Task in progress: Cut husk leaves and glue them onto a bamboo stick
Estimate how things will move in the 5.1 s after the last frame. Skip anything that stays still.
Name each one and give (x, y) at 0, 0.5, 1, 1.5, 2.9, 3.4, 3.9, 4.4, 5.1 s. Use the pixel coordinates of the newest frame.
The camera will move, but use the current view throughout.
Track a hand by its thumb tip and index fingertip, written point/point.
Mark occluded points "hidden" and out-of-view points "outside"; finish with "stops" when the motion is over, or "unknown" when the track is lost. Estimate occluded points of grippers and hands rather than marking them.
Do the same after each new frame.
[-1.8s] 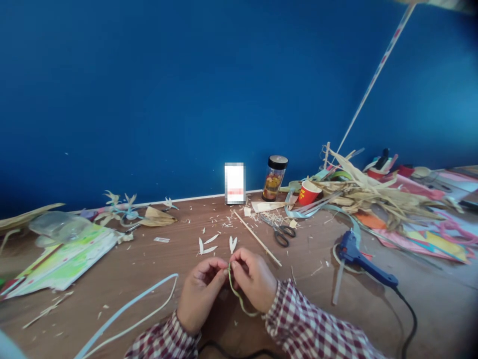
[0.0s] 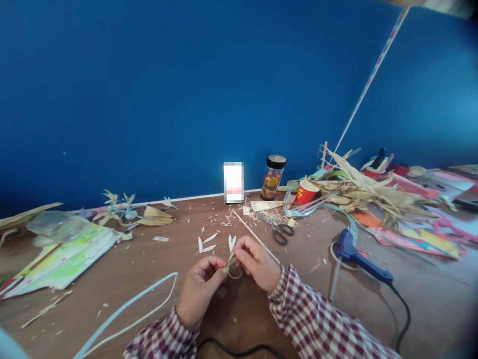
thin green husk strip: (231, 272) (238, 253) (225, 265) (226, 264) (228, 261) (229, 263) (230, 264) (229, 265) (222, 268)
left hand: (228, 269)/(225, 268) (227, 267)/(224, 266) (225, 265)/(223, 264) (225, 265)/(224, 249) (221, 262)/(220, 251) (225, 266)/(228, 262) (226, 269)/(228, 265) (227, 270)/(228, 269) (213, 255)/(218, 251)
right hand: (236, 251)/(237, 254) (269, 219)/(268, 215) (231, 267)/(223, 264) (235, 265)/(228, 266) (238, 257)/(235, 261) (236, 262)/(233, 263) (236, 263)/(235, 265) (236, 263)/(235, 268) (238, 256)/(237, 260)

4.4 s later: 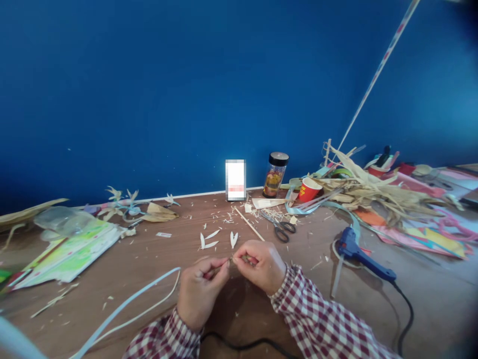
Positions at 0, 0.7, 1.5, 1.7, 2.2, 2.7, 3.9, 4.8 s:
thin green husk strip: (231, 260) (224, 264) (230, 260) (230, 259) (231, 259) (229, 270) (220, 273) (231, 284)
left hand: (228, 266)/(230, 265) (215, 251)/(220, 247) (227, 264)/(230, 261) (225, 262)/(229, 259) (228, 262)/(230, 258) (228, 260)/(227, 260) (210, 251)/(210, 244) (234, 268)/(232, 250)
right hand: (238, 258)/(237, 263) (240, 252)/(238, 256) (236, 257)/(236, 262) (236, 255)/(236, 260) (237, 252)/(236, 256) (235, 258)/(233, 257) (224, 283)/(222, 284) (236, 255)/(234, 259)

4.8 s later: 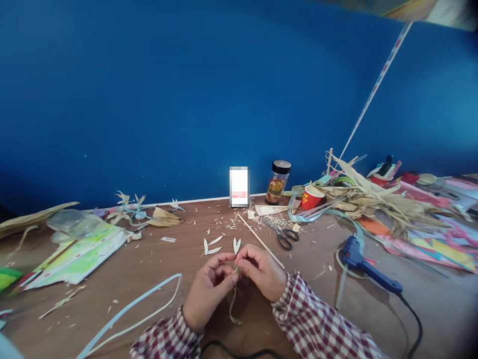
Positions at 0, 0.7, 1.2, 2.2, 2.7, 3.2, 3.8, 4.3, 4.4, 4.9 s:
thin green husk strip: (235, 290) (241, 261) (243, 257) (249, 250) (255, 261) (248, 297) (249, 302) (222, 289) (223, 288) (232, 299)
left hand: (237, 274)/(236, 257) (237, 270)/(238, 281) (228, 264)/(232, 272) (234, 270)/(234, 279) (223, 261)/(223, 252) (234, 274)/(243, 268) (234, 271)/(240, 269) (231, 264)/(232, 265) (234, 266)/(235, 268) (239, 271)/(239, 275)
right hand: (239, 261)/(238, 265) (250, 244)/(248, 250) (257, 234)/(255, 241) unknown

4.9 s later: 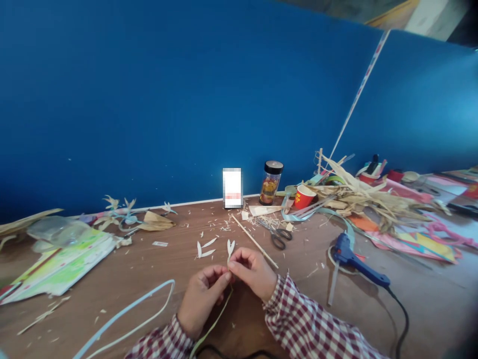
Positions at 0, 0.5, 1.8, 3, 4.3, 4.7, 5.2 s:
thin green husk strip: (226, 301) (227, 295) (224, 293) (225, 289) (230, 278) stops
left hand: (232, 273)/(233, 277) (227, 270)/(231, 280) (223, 267)/(224, 273) (224, 266)/(224, 274) (232, 269)/(228, 280) stops
right hand: (229, 263)/(231, 267) (229, 264)/(230, 270) (225, 272)/(228, 279) (229, 264)/(230, 271) (259, 236)/(257, 238) (277, 236)/(276, 235) (283, 236)/(280, 235)

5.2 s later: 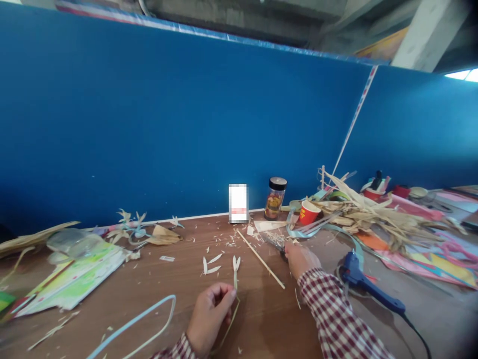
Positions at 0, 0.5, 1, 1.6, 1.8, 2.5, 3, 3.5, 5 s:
thin green husk strip: (238, 300) (233, 295) (222, 287) (221, 287) (221, 289) (222, 291) stops
black-handled scissors: (281, 248) (279, 256) (234, 286) (234, 293) stops
left hand: (237, 288)/(234, 296) (231, 283)/(230, 291) (219, 274)/(220, 281) (218, 273)/(217, 281) (219, 275)/(218, 281) stops
right hand: (289, 254)/(286, 253) (280, 253)/(277, 247) (228, 305)/(230, 289) (234, 312)/(229, 302) stops

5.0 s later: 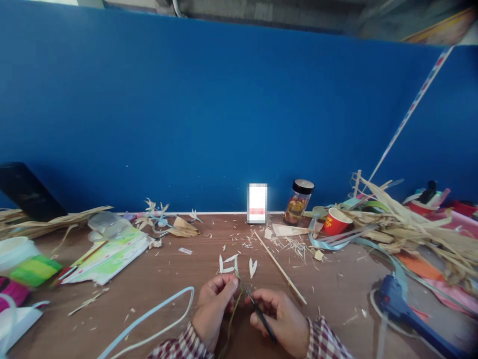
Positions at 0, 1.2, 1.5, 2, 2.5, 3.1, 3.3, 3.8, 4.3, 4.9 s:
thin green husk strip: (239, 297) (238, 298) (239, 298) (239, 298) (239, 299) (241, 300) (240, 300) (239, 293) (242, 294) (255, 298)
black-handled scissors: (255, 303) (253, 302) (254, 302) (253, 303) (253, 303) (254, 304) (255, 305) (278, 287) (305, 267) (306, 266)
left hand: (239, 277)/(238, 285) (239, 279)/(238, 287) (239, 278)/(238, 285) (239, 277)/(238, 285) (240, 279)/(239, 286) (240, 280)/(240, 287) (241, 281)/(240, 288) (238, 277)/(237, 281) (242, 280)/(240, 287) (256, 296)/(254, 306)
right hand: (249, 319)/(244, 307) (249, 317)/(244, 308) (249, 316)/(245, 309) (248, 317)/(245, 310) (249, 317)/(246, 311) (249, 316)/(246, 309) (250, 316)/(246, 309) (273, 297)/(279, 282) (311, 270)/(309, 260) (258, 297)/(254, 295)

